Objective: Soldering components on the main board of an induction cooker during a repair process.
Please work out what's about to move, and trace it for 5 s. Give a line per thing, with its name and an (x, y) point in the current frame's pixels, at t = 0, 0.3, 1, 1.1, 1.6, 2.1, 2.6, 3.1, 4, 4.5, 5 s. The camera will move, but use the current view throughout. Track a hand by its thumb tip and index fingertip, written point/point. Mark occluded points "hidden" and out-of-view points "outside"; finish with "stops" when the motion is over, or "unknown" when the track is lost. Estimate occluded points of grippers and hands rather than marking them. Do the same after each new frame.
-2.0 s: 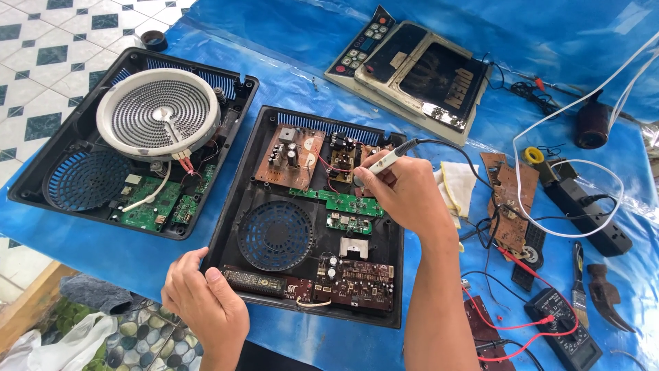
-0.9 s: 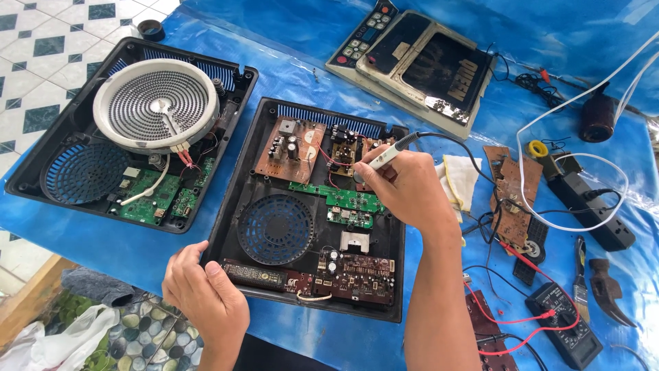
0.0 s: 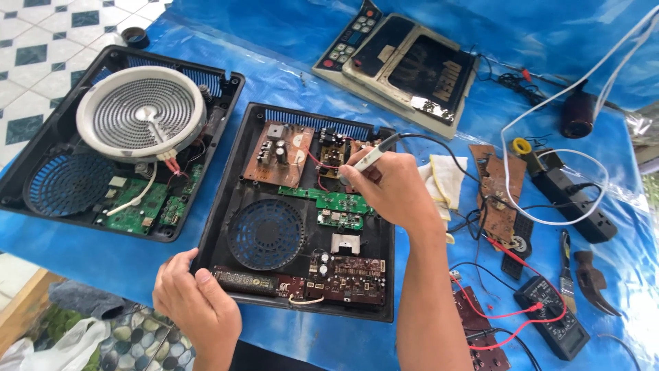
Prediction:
right hand: (343, 171)/(362, 191) (344, 172)/(355, 187) (344, 171)/(358, 186) (345, 170)/(359, 186) (345, 171)/(364, 190) (345, 171)/(360, 190) (345, 172)/(357, 186) (344, 171)/(362, 190) (345, 170)/(354, 181) (346, 172)/(359, 188) (345, 170)/(372, 187)

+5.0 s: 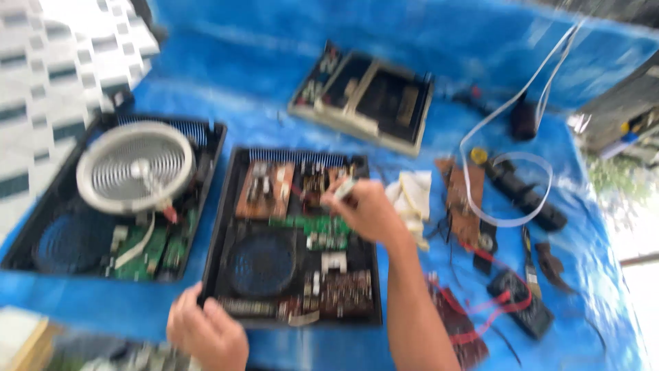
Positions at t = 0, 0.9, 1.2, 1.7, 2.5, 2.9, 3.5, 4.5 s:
white soldering iron: (343, 190) (369, 187) (383, 193) (393, 183) (383, 172) stops
right hand: (325, 200)/(349, 213) (345, 196)/(350, 205) (362, 202)/(367, 209) (371, 190)/(379, 203) (362, 175)/(366, 186) (363, 170)/(366, 179) stops

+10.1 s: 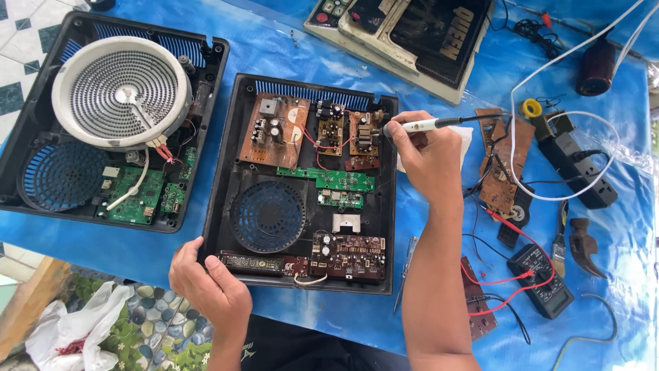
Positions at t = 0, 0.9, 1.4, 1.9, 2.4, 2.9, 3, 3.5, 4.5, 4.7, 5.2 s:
white soldering iron: (417, 126) (445, 130) (418, 164) (400, 171) (392, 171) (389, 175) stops
right hand: (392, 125)/(392, 135) (413, 123)/(412, 128) (386, 175)/(387, 179) (370, 187)/(370, 181) (364, 186)/(367, 188) (363, 189)/(363, 190) (362, 190)/(364, 188) (362, 190)/(364, 189) (361, 190)/(364, 190) (359, 187)/(363, 190) (360, 187)/(374, 204)

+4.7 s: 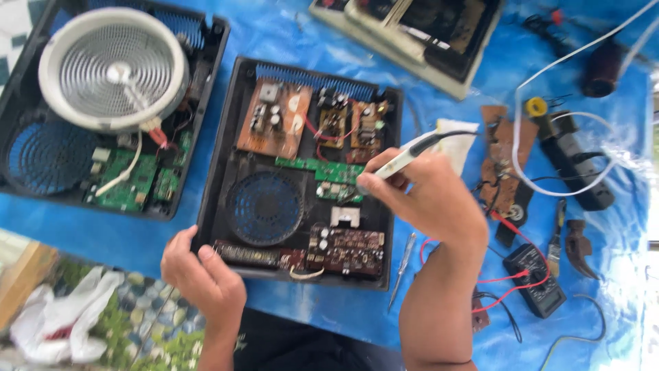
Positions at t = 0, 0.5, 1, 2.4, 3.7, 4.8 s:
right hand: (362, 180)/(365, 184) (363, 180)/(376, 199) (362, 179)/(372, 194) (363, 179)/(374, 195) (361, 191)/(364, 193) (360, 192)/(363, 193)

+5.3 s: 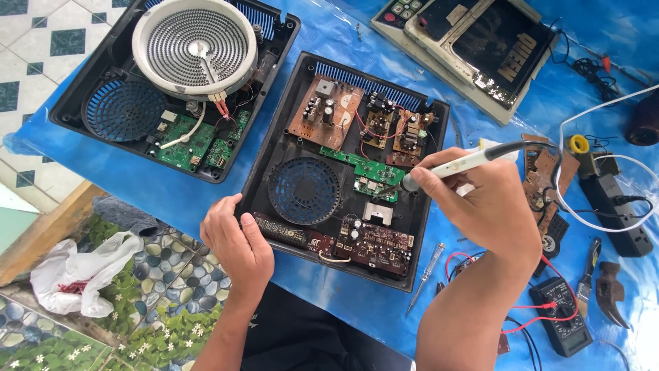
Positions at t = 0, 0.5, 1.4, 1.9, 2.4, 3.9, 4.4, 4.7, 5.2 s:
white soldering iron: (455, 166) (420, 124) (398, 126) stops
right hand: (418, 173)/(417, 178) (394, 117)/(390, 116) (374, 122)/(377, 121) (377, 122)/(378, 120) stops

